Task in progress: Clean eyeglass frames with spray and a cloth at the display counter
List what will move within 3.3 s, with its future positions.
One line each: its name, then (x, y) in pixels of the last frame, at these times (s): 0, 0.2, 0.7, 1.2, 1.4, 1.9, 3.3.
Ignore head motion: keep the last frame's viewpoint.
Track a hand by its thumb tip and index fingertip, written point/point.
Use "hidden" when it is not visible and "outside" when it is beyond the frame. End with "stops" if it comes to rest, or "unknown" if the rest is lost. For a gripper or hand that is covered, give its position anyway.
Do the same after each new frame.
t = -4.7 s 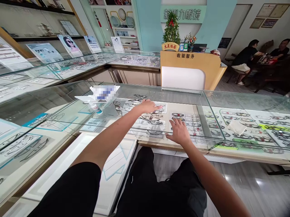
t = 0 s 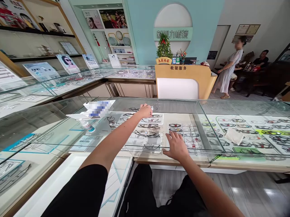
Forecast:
thin dark-framed eyeglasses: (150, 110) (151, 109) (156, 110) (154, 111) stops
white display drawer: (84, 181) (84, 181) (84, 181) (84, 181) (84, 181) (71, 214) (96, 162)
left hand: (152, 117)/(150, 117) (152, 116)/(151, 114) (155, 115)/(155, 111) (150, 117)/(149, 114) (108, 148)/(110, 136) outside (94, 154)/(78, 166)

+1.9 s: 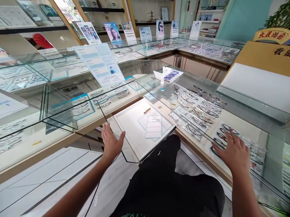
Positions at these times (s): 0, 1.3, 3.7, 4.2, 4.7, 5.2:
thin dark-framed eyeglasses: (217, 100) (217, 100) (217, 100) (217, 100) (234, 100) (242, 101)
white display drawer: (141, 128) (156, 110) (159, 97) stops
small white spray bottle: (162, 85) (162, 85) hidden (206, 113) (238, 84) (238, 92)
left hand: (125, 130)/(111, 121) (159, 105)/(148, 106) unknown
right hand: (215, 141)/(225, 131) (215, 141)/(225, 131) (213, 140)/(223, 131) (212, 141)/(221, 130) (252, 118)/(248, 119) (272, 105)/(264, 104)

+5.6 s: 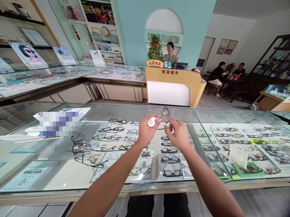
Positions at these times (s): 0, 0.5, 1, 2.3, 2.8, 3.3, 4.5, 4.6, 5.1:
thin dark-framed eyeglasses: (164, 116) (169, 117) (170, 118) (168, 120) (163, 125) (171, 119) (181, 121) stops
small white spray bottle: (151, 122) (153, 123) (153, 122) (149, 122) (150, 124) (155, 128) (30, 155) (31, 158) (30, 162)
left hand: (161, 119)/(160, 121) (164, 121)/(162, 123) (166, 122)/(163, 124) (146, 110)/(152, 127) (156, 116)/(153, 129) (164, 122)/(158, 134) (54, 151)/(39, 154) (51, 155)/(39, 155) (50, 156)/(17, 160)
right hand: (166, 126)/(165, 117) (163, 129)/(165, 117) (161, 127)/(160, 124) (164, 125)/(161, 129) (159, 130)/(157, 137) (170, 119)/(166, 123) (183, 116)/(182, 116) stops

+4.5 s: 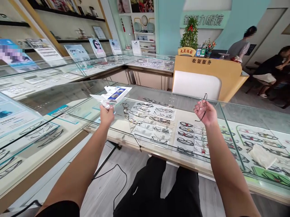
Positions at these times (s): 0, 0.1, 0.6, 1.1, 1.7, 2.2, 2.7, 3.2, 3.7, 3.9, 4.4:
thin dark-framed eyeglasses: (201, 108) (202, 108) (202, 107) (205, 102) (199, 105) (197, 106) (195, 106) (189, 105) (188, 106) (188, 106) (184, 107)
beige cleaning cloth: (262, 156) (262, 156) (262, 156) (262, 156) (266, 151) (216, 102) (174, 97) (173, 101) (178, 103) (178, 101) (180, 101)
left hand: (115, 108)/(110, 107) (114, 109)/(110, 108) (114, 109)/(102, 107) (224, 130)/(231, 127) (263, 161)/(265, 161) (214, 92)/(216, 94) (173, 95)/(172, 91) (174, 98)/(172, 97) (177, 98)/(175, 99) (177, 96)/(174, 98) (180, 98)/(182, 102)

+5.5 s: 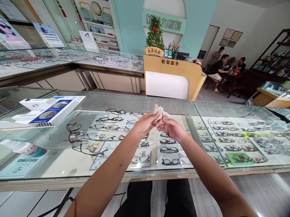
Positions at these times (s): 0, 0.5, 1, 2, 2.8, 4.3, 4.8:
thin dark-framed eyeglasses: (164, 122) (163, 124) (164, 124) (163, 125) (161, 121) (170, 110) (170, 110)
beige cleaning cloth: (160, 113) (158, 112) (160, 112) (160, 112) (155, 113) (167, 121) (165, 120)
left hand: (163, 111)/(158, 123) (163, 111)/(160, 118) (164, 113)/(160, 118) (164, 113)/(160, 117) (159, 107)/(157, 117) (169, 120)/(165, 125) (171, 119)/(169, 119)
right hand: (162, 119)/(159, 124) (161, 121)/(157, 126) (163, 118)/(160, 122) (164, 118)/(161, 121) (161, 119)/(158, 124) (172, 111)/(168, 114) (169, 113)/(166, 115)

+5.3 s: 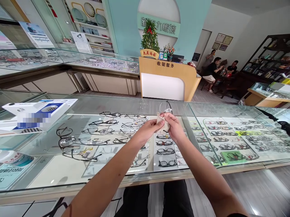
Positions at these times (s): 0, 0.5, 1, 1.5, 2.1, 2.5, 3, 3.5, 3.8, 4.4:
thin dark-framed eyeglasses: (165, 112) (164, 111) (166, 112) (165, 112) (167, 111) (166, 112) (165, 111) (167, 110) (173, 111) (180, 106)
beige cleaning cloth: (160, 121) (160, 119) (160, 120) (158, 120) (162, 124) (160, 122) (161, 122) (161, 120) (158, 119) (170, 136)
right hand: (164, 114)/(162, 117) (158, 118)/(162, 116) (164, 115)/(164, 118) (164, 115)/(163, 118) (165, 114)/(164, 116) (165, 114)/(164, 117) (164, 114)/(163, 116) (167, 113)/(166, 114) (176, 108)/(174, 109) (184, 105)/(182, 107)

